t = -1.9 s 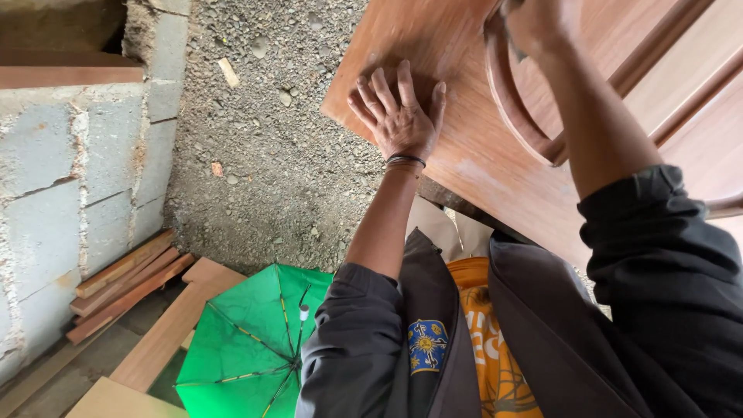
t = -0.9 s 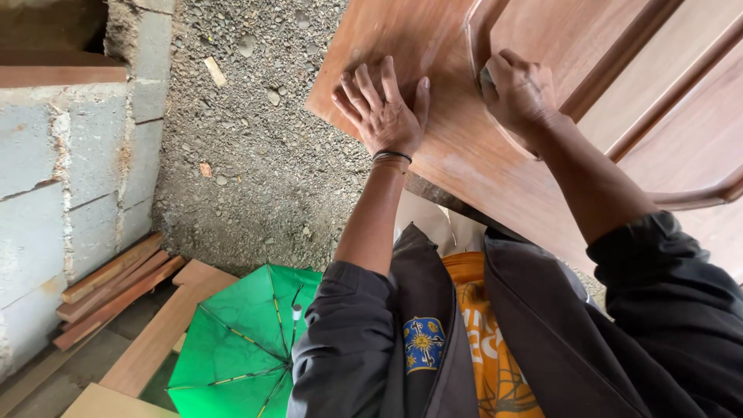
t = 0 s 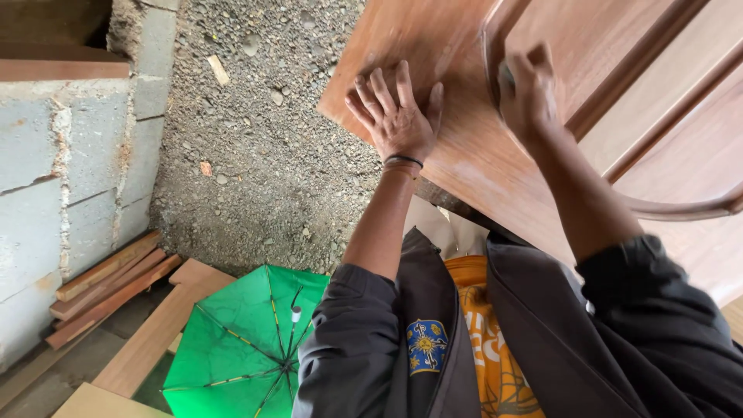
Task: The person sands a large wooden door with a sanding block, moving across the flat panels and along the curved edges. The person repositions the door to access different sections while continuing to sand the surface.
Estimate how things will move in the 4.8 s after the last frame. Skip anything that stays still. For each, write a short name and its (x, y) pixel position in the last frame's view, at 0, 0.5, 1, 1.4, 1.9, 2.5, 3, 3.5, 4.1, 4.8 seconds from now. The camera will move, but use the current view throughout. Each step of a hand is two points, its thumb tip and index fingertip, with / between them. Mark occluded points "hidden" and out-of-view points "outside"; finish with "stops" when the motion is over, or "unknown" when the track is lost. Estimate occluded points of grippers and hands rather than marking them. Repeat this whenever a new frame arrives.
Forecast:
folded gray sandpaper block: (506, 74) (505, 41) (506, 21) (507, 9) (493, 73) (477, 149) (496, 138) (506, 122) (505, 110) (492, 53)
left hand: (439, 86)/(401, 62) (441, 87)/(400, 62) (440, 86)/(399, 60) (440, 86)/(399, 60) (438, 85)/(399, 61) (461, 126)/(459, 128) (477, 110)/(473, 112) (437, 39)/(439, 19) (451, 37)/(441, 17) (453, 36)/(440, 15)
right hand: (513, 65)/(512, 75) (513, 39)/(504, 39) (506, 28)/(508, 29) (505, 15)/(512, 14) (510, 61)/(510, 76) (462, 132)/(471, 120) (483, 147)/(492, 136) (496, 141)/(511, 110) (497, 115)/(507, 82) (486, 65)/(497, 32)

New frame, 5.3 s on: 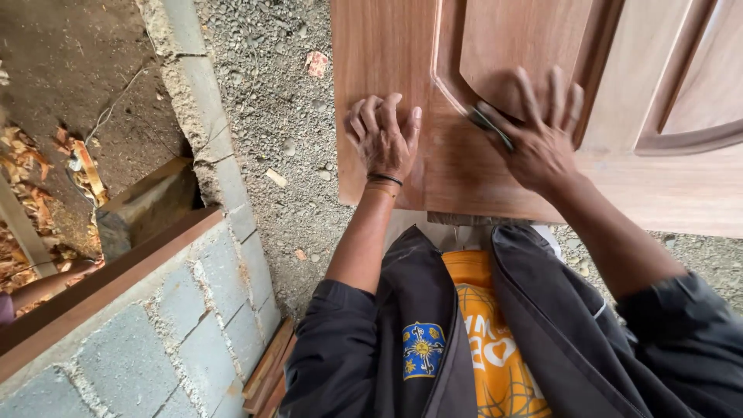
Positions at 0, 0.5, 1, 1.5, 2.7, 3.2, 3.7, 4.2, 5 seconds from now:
folded gray sandpaper block: (490, 127) (503, 132) (520, 142) (486, 122) (489, 130) (460, 98) (618, 156) (666, 179) (498, 117)
left hand: (416, 108)/(397, 97) (417, 105)/(398, 96) (419, 106)/(399, 96) (419, 106)/(398, 96) (446, 177)/(450, 166) (412, 138)/(388, 115) (470, 140)/(451, 99) (513, 138)/(496, 132) (497, 118)/(506, 108)
right hand: (481, 129)/(474, 100) (493, 137)/(486, 106) (513, 147)/(502, 113) (484, 129)/(470, 96) (495, 141)/(478, 105) (467, 109)/(459, 72) (616, 165)/(615, 152) (663, 188)/(662, 170) (608, 164)/(652, 161)

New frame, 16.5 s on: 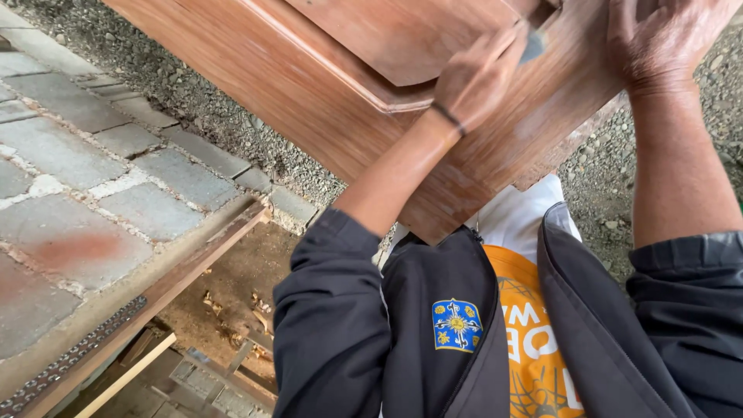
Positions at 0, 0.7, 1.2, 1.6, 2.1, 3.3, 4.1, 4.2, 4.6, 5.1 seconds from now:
folded gray sandpaper block: (532, 46) (414, 56) (411, 59) (426, 54) (485, 47) (520, 35) (513, 45) (529, 13) (569, 32) (541, 65)
left hand: (507, 55)/(521, 26) (410, 52)/(417, 51) (407, 62)/(412, 50) (423, 58)/(431, 42) (481, 44)/(492, 39) (528, 32)/(519, 37) (519, 34)/(525, 18) (529, 26)/(536, 11) (557, 44)/(559, 39) (521, 69)/(536, 51)
right hand: outside/(651, 14) outside outside (550, 9)/outside (547, 50)/(570, 20) (562, 39)/outside (563, 37)/outside (564, 37)/outside (570, 38)/outside (561, 37)/outside

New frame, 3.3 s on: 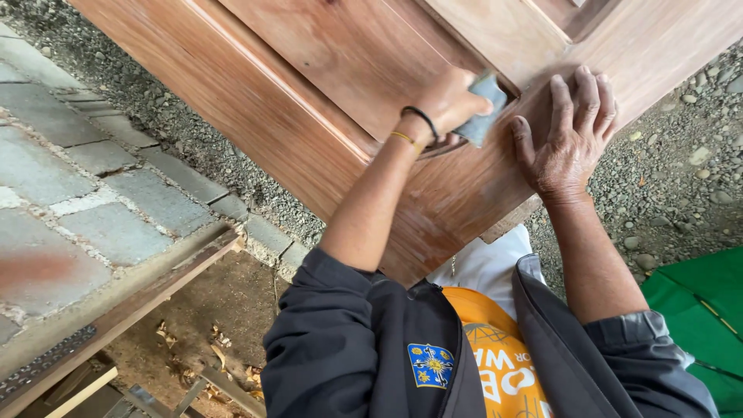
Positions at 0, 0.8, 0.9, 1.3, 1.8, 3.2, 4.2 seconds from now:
folded gray sandpaper block: (481, 109) (475, 116) (489, 92) (521, 111) (498, 135) (503, 95) (440, 141)
left hand: (487, 108)/(480, 110) (480, 108)/(486, 96) (489, 102)/(495, 91) (512, 119)/(514, 116) (482, 136)/(495, 123) (510, 101)/(492, 105) (442, 145)/(435, 144)

